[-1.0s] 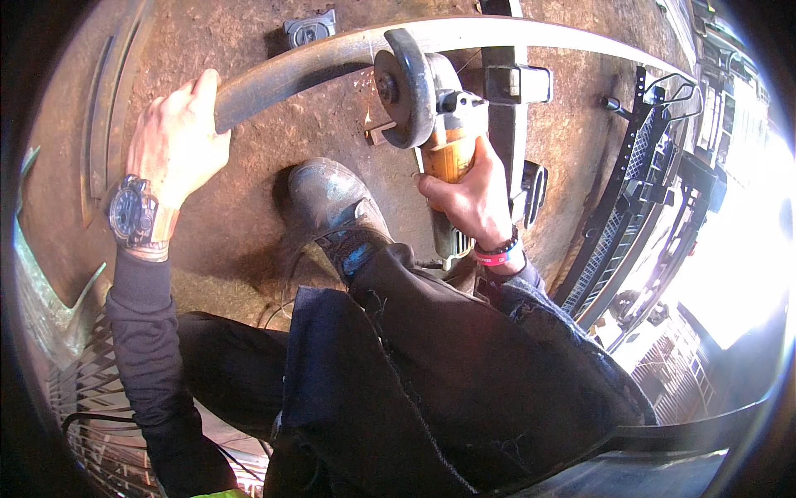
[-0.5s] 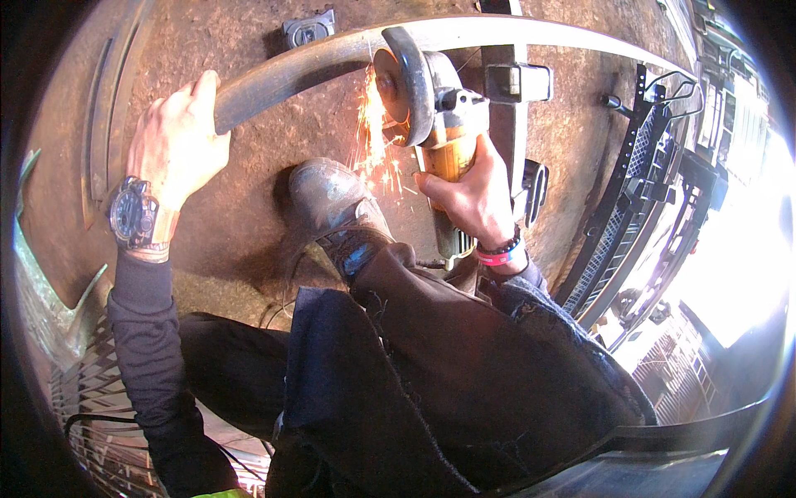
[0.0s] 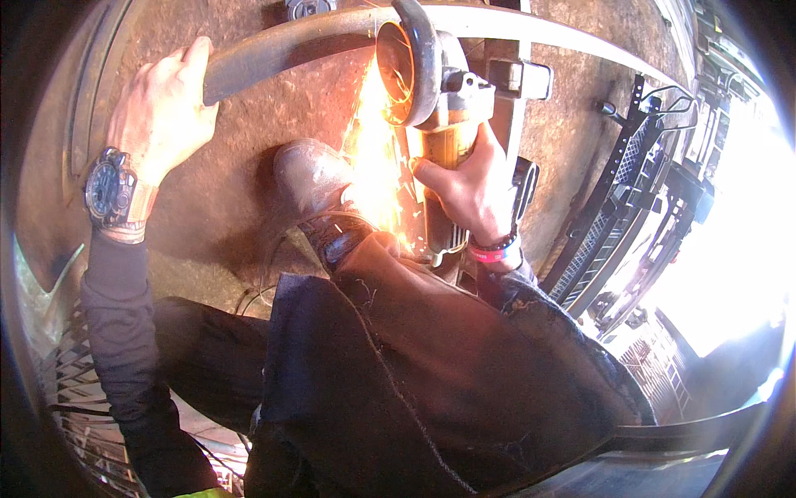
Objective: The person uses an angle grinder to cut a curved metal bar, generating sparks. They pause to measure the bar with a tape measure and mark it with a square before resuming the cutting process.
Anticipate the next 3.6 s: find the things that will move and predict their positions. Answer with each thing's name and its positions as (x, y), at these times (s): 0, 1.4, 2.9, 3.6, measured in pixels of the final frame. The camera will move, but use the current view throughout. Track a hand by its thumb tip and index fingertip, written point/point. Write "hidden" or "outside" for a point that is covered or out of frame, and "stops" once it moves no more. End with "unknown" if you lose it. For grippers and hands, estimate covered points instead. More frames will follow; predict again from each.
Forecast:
yellow angle grinder: (446, 117) (450, 105) (444, 110) (447, 98)
right hand: (421, 160)/(449, 121) (421, 140)/(451, 106) (426, 148)/(448, 109) (424, 131)/(449, 93)

